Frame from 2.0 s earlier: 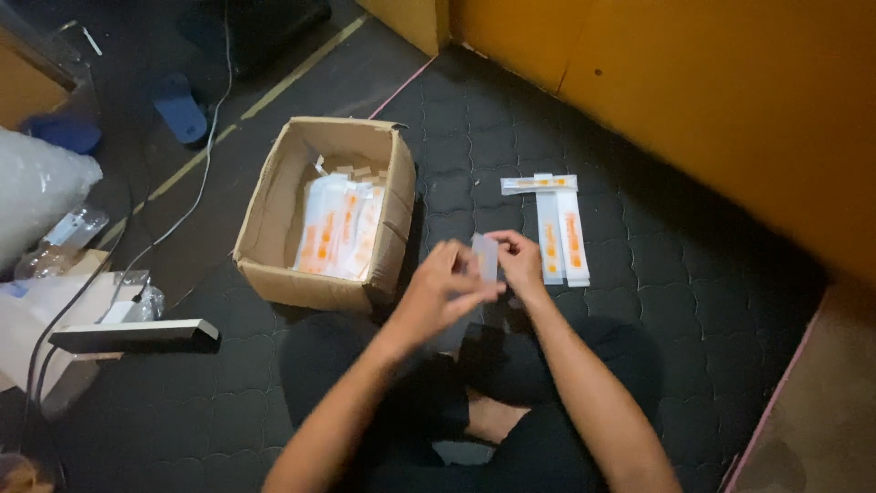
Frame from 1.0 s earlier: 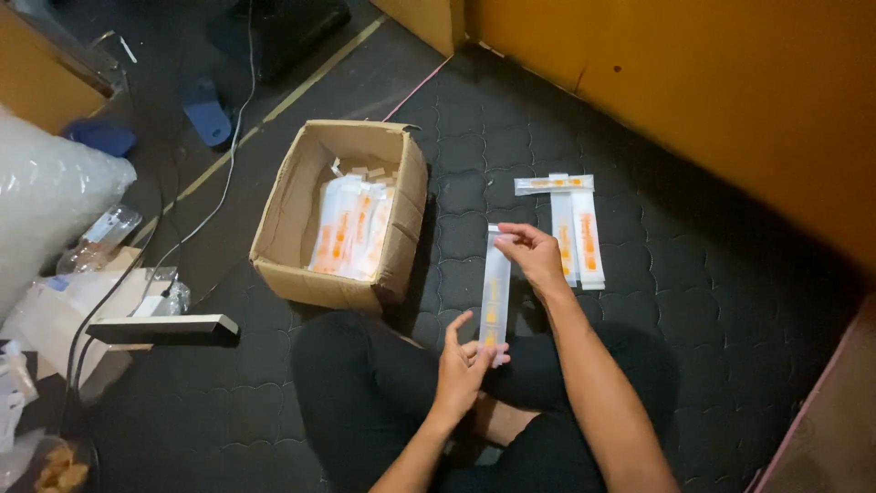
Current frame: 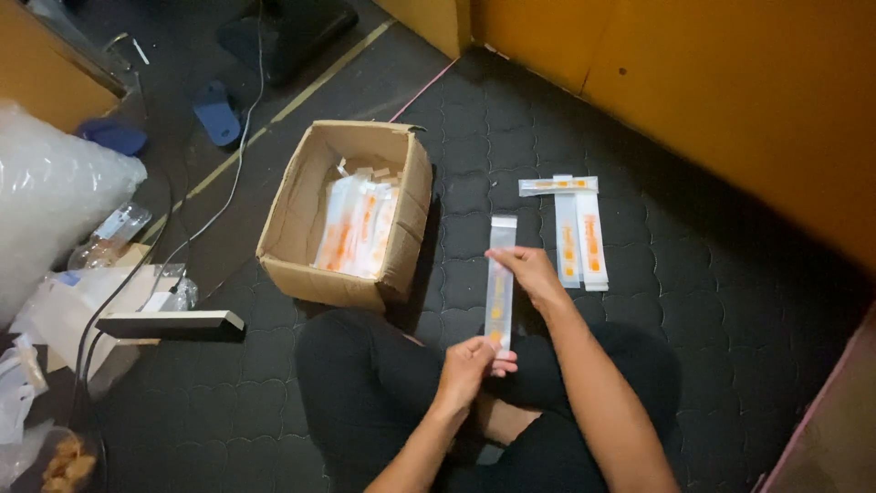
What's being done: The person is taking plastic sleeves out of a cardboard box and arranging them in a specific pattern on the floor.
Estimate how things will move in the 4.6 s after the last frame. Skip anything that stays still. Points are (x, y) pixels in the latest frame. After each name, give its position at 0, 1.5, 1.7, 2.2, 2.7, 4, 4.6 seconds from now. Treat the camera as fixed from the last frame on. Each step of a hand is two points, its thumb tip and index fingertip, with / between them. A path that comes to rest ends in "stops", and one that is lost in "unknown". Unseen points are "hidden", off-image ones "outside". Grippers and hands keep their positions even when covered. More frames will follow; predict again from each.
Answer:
translucent plastic sleeve with orange print: (500, 286) (490, 258) (489, 257) (488, 259) (490, 262) (491, 265) (491, 230)
left hand: (491, 343)/(505, 347) (502, 262)/(494, 269) (488, 258)/(488, 260) (439, 249)/(442, 252) (438, 253)/(440, 259) (435, 253)/(437, 259) (467, 187)/(464, 202)
right hand: (495, 255)/(488, 255) (503, 249)/(485, 233) (493, 255)/(485, 238) (515, 266)/(516, 255) (557, 265)/(560, 257) (553, 272)/(555, 266) (515, 273)/(517, 256)

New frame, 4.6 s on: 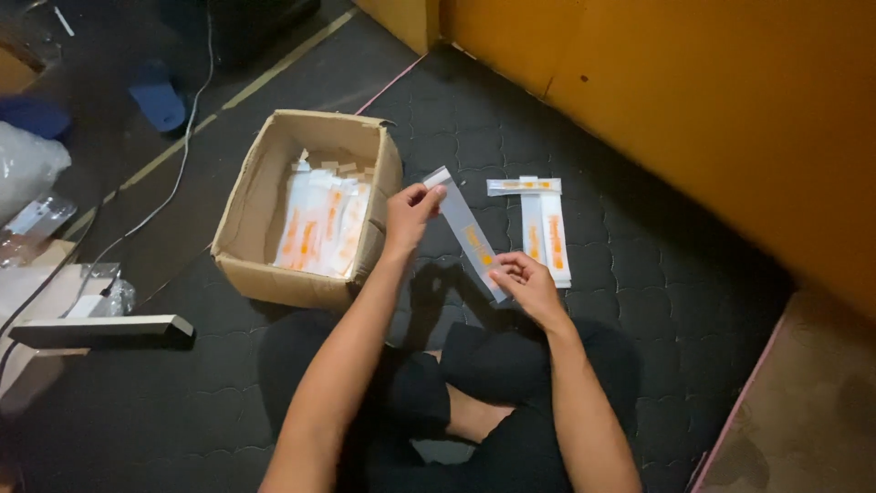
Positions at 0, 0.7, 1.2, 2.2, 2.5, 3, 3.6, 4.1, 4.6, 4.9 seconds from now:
translucent plastic sleeve with orange print: (467, 233) (536, 241) (542, 245) (541, 240) (541, 240) (546, 237) (536, 236) (526, 236) stops
left hand: (444, 188)/(441, 203) (471, 276)/(471, 259) (461, 262)/(461, 243) (461, 261)/(461, 245) (455, 253)/(460, 239) (394, 208)/(405, 204) (259, 190)/(270, 182) (247, 200)/(252, 190) (309, 197)/(312, 192) (332, 193)/(338, 193)
right hand: (490, 276)/(492, 259) (538, 265)/(550, 257) (546, 273)/(554, 267) (550, 261)/(560, 260) (551, 266)/(558, 265) (557, 264)/(563, 274) (523, 230)/(534, 228) (327, 196)/(336, 179) (350, 206)/(363, 207) (374, 209)/(381, 208)

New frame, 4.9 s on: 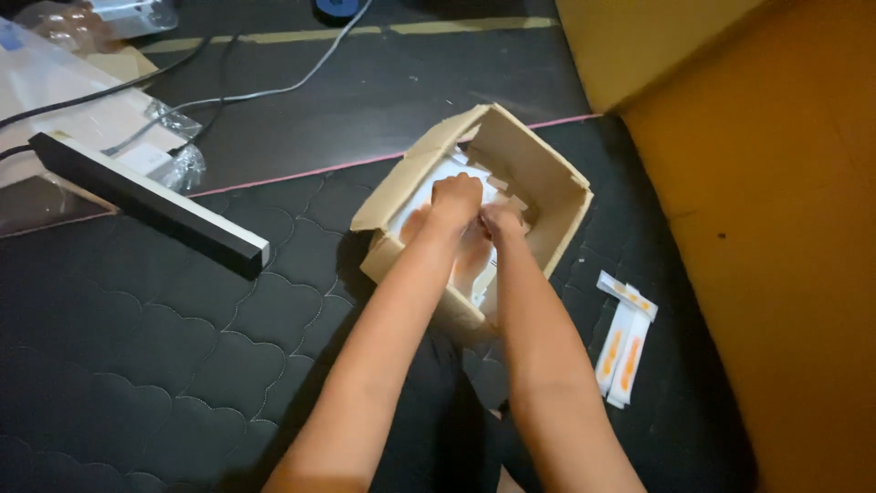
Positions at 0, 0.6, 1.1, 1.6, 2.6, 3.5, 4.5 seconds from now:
translucent plastic sleeve with orange print: (475, 236) (479, 214) (558, 233) (641, 352) (589, 361) (570, 356) (577, 355)
left hand: (468, 194)/(469, 195) (493, 216)/(487, 208) (516, 244)/(511, 243) (590, 395)/(586, 374) (550, 332)/(546, 332) (531, 330)/(525, 334) (540, 323)/(535, 323)
right hand: (482, 225)/(482, 225) (504, 198)/(509, 194) (603, 229)/(601, 227) (664, 314)/(660, 310) (635, 389)/(635, 379) (617, 383)/(616, 376) (626, 384)/(625, 376)

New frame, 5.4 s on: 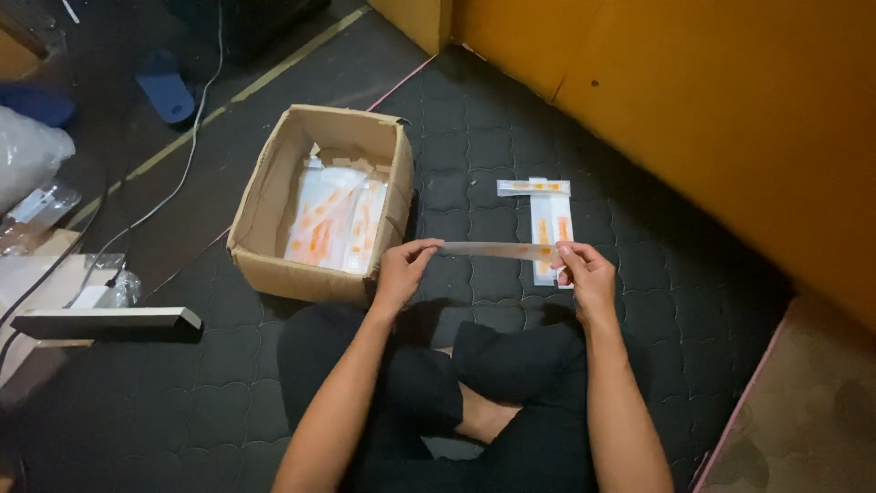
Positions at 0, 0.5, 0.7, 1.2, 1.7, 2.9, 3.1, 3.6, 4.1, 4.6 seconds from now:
translucent plastic sleeve with orange print: (495, 251) (492, 250) (491, 251) (493, 254) (493, 254) (491, 255) (491, 253) (504, 255) (481, 261) (467, 264)
left hand: (431, 253)/(441, 246) (442, 250)/(442, 241) (440, 252)/(425, 221) (437, 252)/(436, 256) (437, 251)/(437, 253) (436, 250)/(437, 251) (434, 250)/(436, 251) (481, 301)/(483, 291) (477, 222)/(476, 223) (465, 216)/(465, 216)
right hand: (562, 249)/(561, 243) (551, 256)/(557, 256) (547, 257)/(563, 243) (553, 257)/(554, 253) (552, 259)/(553, 256) (553, 259)/(552, 257) (552, 255)/(550, 255) (508, 232)/(508, 236) (480, 263)/(482, 262) (462, 316)/(459, 314)

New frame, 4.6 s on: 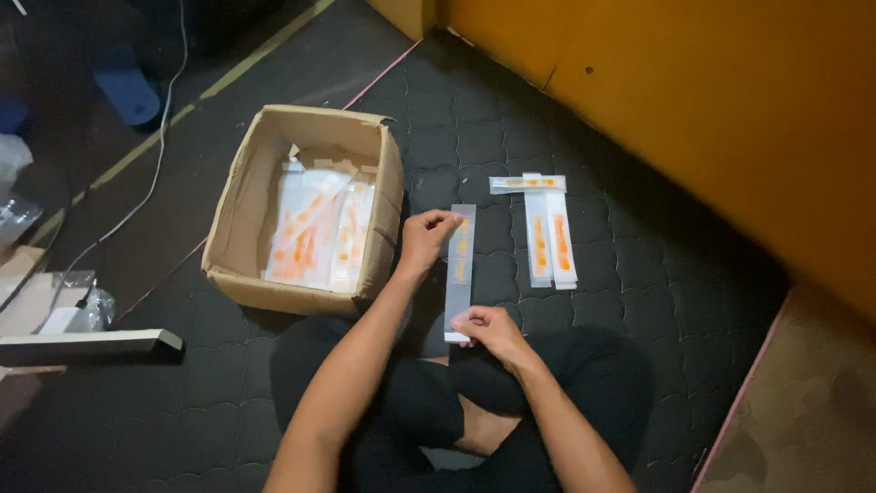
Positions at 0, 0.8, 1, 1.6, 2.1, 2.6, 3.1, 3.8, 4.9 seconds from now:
translucent plastic sleeve with orange print: (460, 271) (459, 274) (459, 275) (458, 276) (457, 273) (482, 271) (482, 274) (478, 262) (463, 242)
left hand: (457, 220)/(458, 220) (458, 222)/(457, 220) (457, 223)/(457, 221) (456, 224)/(456, 222) (457, 223)/(458, 222) (455, 278)/(464, 289) (465, 274)/(467, 279) (480, 238)/(480, 239) (470, 189)/(471, 190)
right hand: (456, 326)/(453, 323) (455, 328)/(452, 323) (454, 329)/(452, 326) (452, 328)/(451, 324) (451, 328)/(452, 325) (481, 256)/(475, 243) (485, 249)/(470, 228) (474, 253)/(488, 220) (453, 279)/(431, 290)

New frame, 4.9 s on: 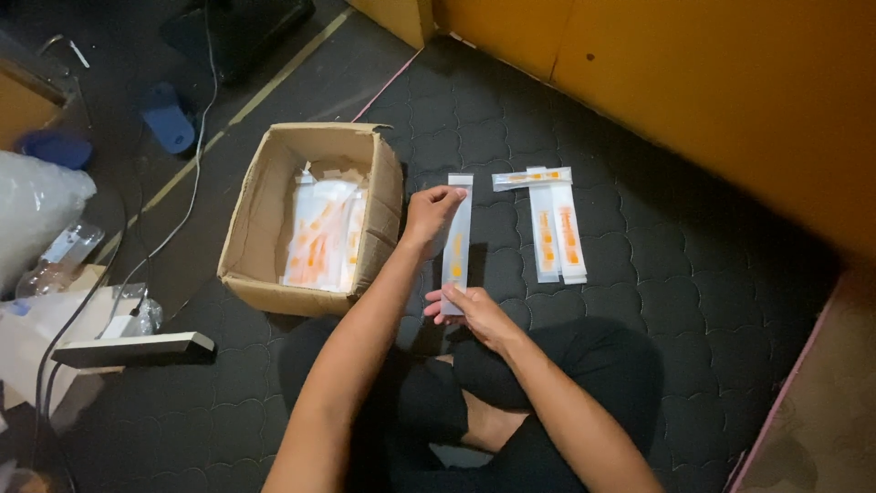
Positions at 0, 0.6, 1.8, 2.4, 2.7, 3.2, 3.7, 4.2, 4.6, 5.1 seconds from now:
translucent plastic sleeve with orange print: (457, 246) (462, 251) (459, 229) (461, 261) (466, 260) (468, 259) (478, 265) (469, 263) stops
left hand: (462, 194)/(464, 195) (468, 201)/(466, 201) (442, 185)/(443, 186) (412, 265)/(413, 264) (414, 260)/(415, 262) (413, 260)/(416, 260) (424, 266)/(427, 265) (417, 261)/(418, 263) stops
right hand: (446, 284)/(429, 294) (450, 291)/(435, 298) (480, 281)/(467, 275) (526, 256)/(524, 251) (524, 257)/(525, 249) (501, 263)/(497, 265) (499, 261)/(508, 261) (534, 252)/(537, 254) (535, 251)/(534, 249) (529, 252)/(528, 249)

